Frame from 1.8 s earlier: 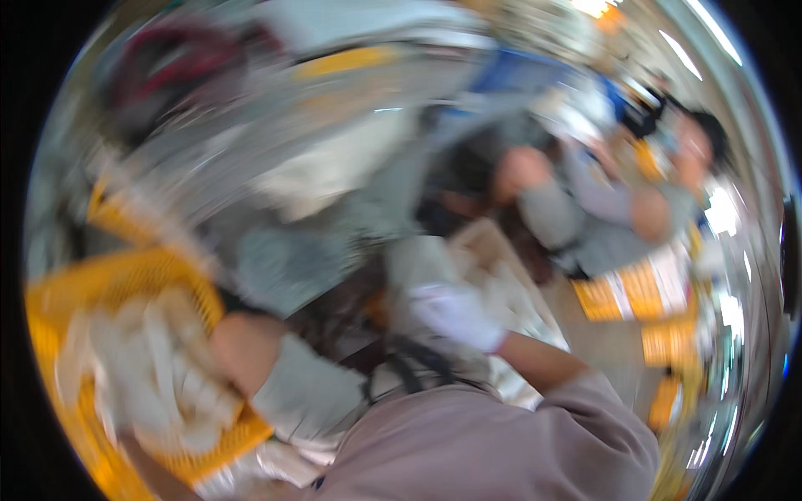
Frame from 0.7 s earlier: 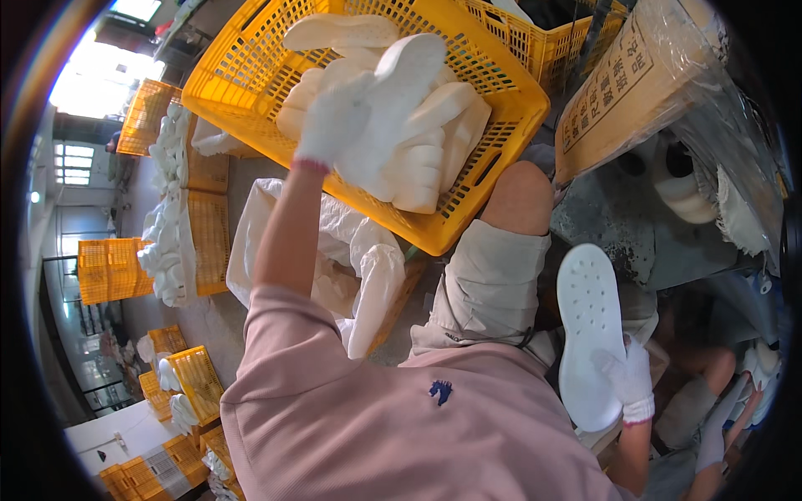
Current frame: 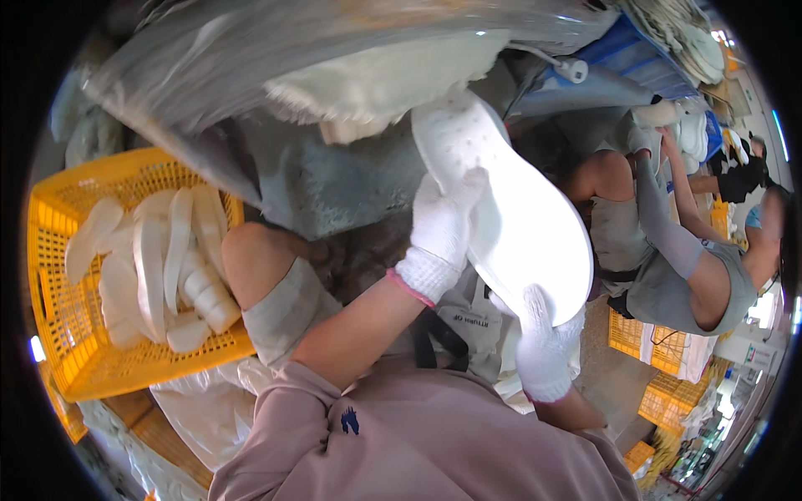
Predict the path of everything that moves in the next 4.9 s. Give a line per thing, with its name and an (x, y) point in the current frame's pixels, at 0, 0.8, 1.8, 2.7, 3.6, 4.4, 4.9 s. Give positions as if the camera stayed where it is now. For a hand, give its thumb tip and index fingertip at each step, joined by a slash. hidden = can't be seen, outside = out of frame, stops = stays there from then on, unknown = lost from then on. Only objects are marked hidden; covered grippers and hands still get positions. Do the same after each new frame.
white foam shoe sole: (504, 207) (422, 197) (437, 188) (385, 161) (391, 213) (381, 156) (402, 230)
left hand: (471, 169)/(470, 159) (427, 179)/(421, 156) (425, 150)/(418, 139) (372, 148)/(382, 147) (342, 144)/(391, 141) (347, 144)/(362, 139) (348, 134)/(384, 137)
right hand: (536, 267)/(543, 243) (439, 133)/(446, 120) (434, 170)/(438, 122) (375, 185)/(386, 180) (389, 276)/(397, 244) (347, 178)/(366, 164) (362, 197)/(361, 169)

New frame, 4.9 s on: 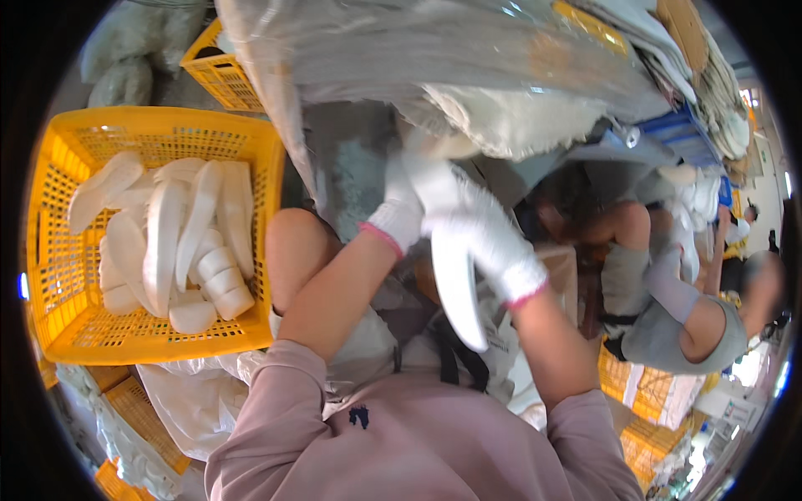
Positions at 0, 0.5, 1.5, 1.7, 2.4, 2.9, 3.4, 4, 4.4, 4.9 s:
white foam shoe sole: (451, 250) (451, 206) (456, 236) (425, 235) hidden hidden hidden hidden hidden hidden
white foam shoe sole: (163, 244) (163, 244) (163, 244) (163, 244) (158, 260) (119, 272) (549, 249) (470, 234) (527, 181) (451, 226)
left hand: (408, 146)/(443, 157) (394, 133)/(444, 133) (402, 162)/(431, 156) (401, 158)/(416, 161) (192, 221)/(165, 205) (133, 266)/(145, 227) (499, 177)/(507, 176) (495, 189)/(483, 164) (500, 160)/(498, 156) (460, 202)/(447, 187)
right hand: (430, 213)/(427, 185) (452, 252)/(463, 246) (486, 306)/(479, 273) (472, 299)/(467, 282) (553, 367)/(551, 369) (480, 296)/(454, 284) (567, 299)/(577, 272) (509, 171)/(506, 158) (542, 186)/(548, 160) (505, 134)/(507, 138)

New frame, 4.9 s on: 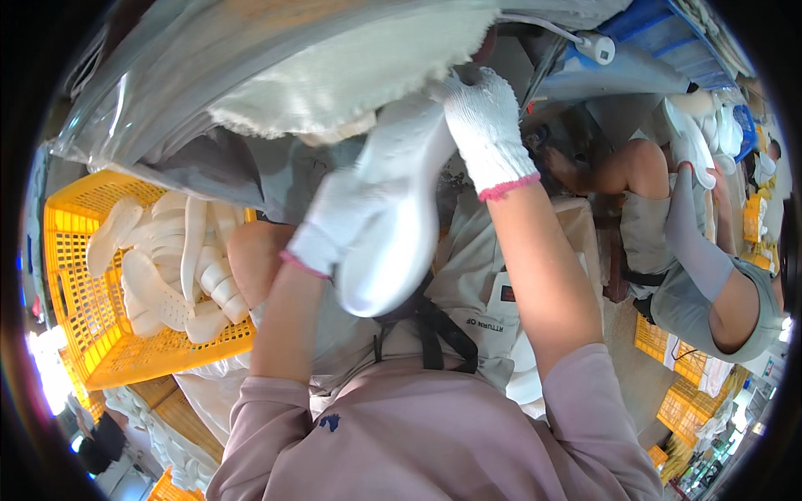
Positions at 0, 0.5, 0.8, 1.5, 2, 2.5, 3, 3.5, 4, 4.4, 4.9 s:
white foam shoe sole: (395, 207) (386, 212) (381, 165) (377, 221) (382, 166) (370, 155) (407, 226) (369, 150) (383, 175) (396, 173) (400, 200)
left hand: (410, 176)/(402, 161) (357, 136)/(407, 130) (364, 124)/(395, 115) (355, 120)/(396, 106) (350, 125)/(393, 116) (343, 131)/(367, 127) (347, 125)/(384, 120) (328, 115)/(365, 90) (346, 127)/(415, 107) (382, 140)/(422, 124) (346, 140)/(397, 121)
right hand: (441, 88)/(455, 90) (415, 257)/(396, 227) (377, 196)/(385, 185) (325, 221)/(341, 206) (364, 215)/(366, 168) (344, 177)/(367, 154) (363, 201)/(356, 174) (366, 206)/(377, 189) (384, 221)/(388, 194) (376, 246)/(373, 207) (392, 258)/(403, 235)

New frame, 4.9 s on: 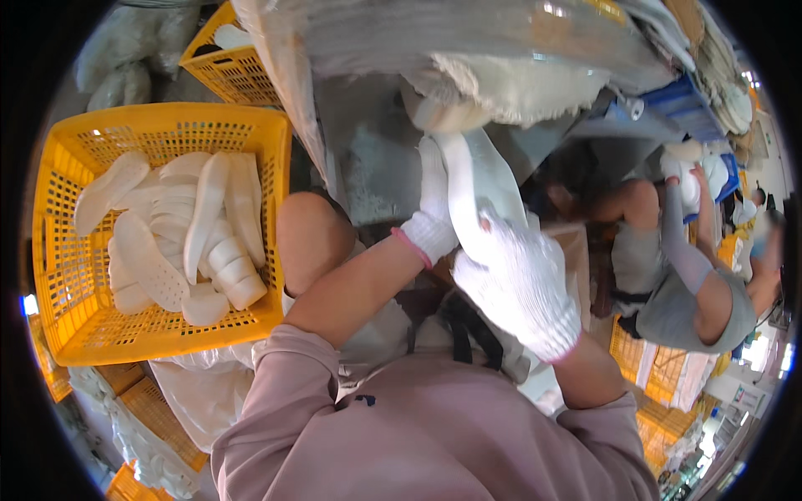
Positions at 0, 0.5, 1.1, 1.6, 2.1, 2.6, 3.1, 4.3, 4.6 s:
white foam shoe sole: (479, 194) (457, 215) hidden hidden hidden hidden hidden hidden hidden
white foam shoe sole: (204, 213) (204, 213) (204, 213) (131, 215) (533, 243) (468, 144) (539, 181) (507, 171) (440, 150)
left hand: (421, 134)/(464, 128) (418, 142)/(434, 129) (364, 211)/(357, 203) (134, 239)/(140, 241) (513, 221)/(516, 217) (417, 145)/(402, 142) (518, 136)/(507, 134) (477, 146)/(492, 153) (411, 118)/(435, 115)
right hand: (469, 243)/(477, 225) (485, 258)/(494, 233) (561, 261)/(567, 261) (543, 255)/(547, 240) (558, 312)/(567, 286) (525, 134)/(524, 127) (559, 209)/(572, 181) (514, 225)/(507, 200) (439, 184)/(445, 167)

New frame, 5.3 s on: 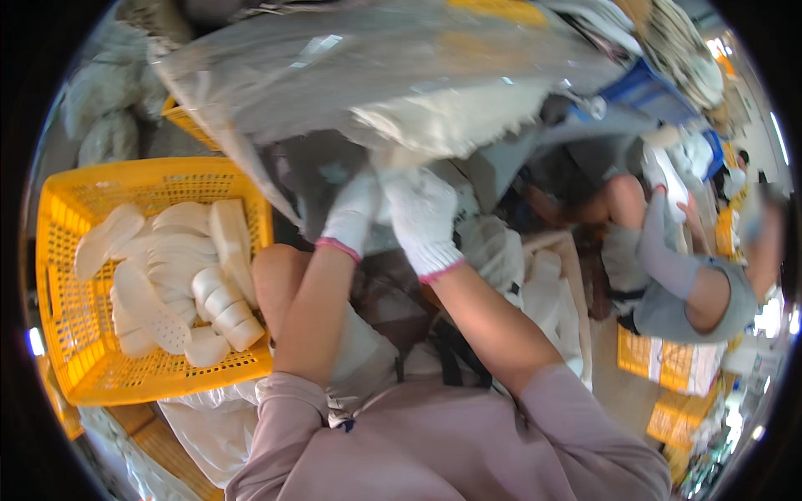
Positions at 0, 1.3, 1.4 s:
white foam shoe sole: (391, 188) (426, 243) (428, 244)
left hand: (385, 160)/(388, 174) (369, 169)/(414, 171) (368, 174)/(417, 174)
right hand: (398, 191)/(398, 194) (414, 302)/(426, 271) (420, 320)/(436, 281)

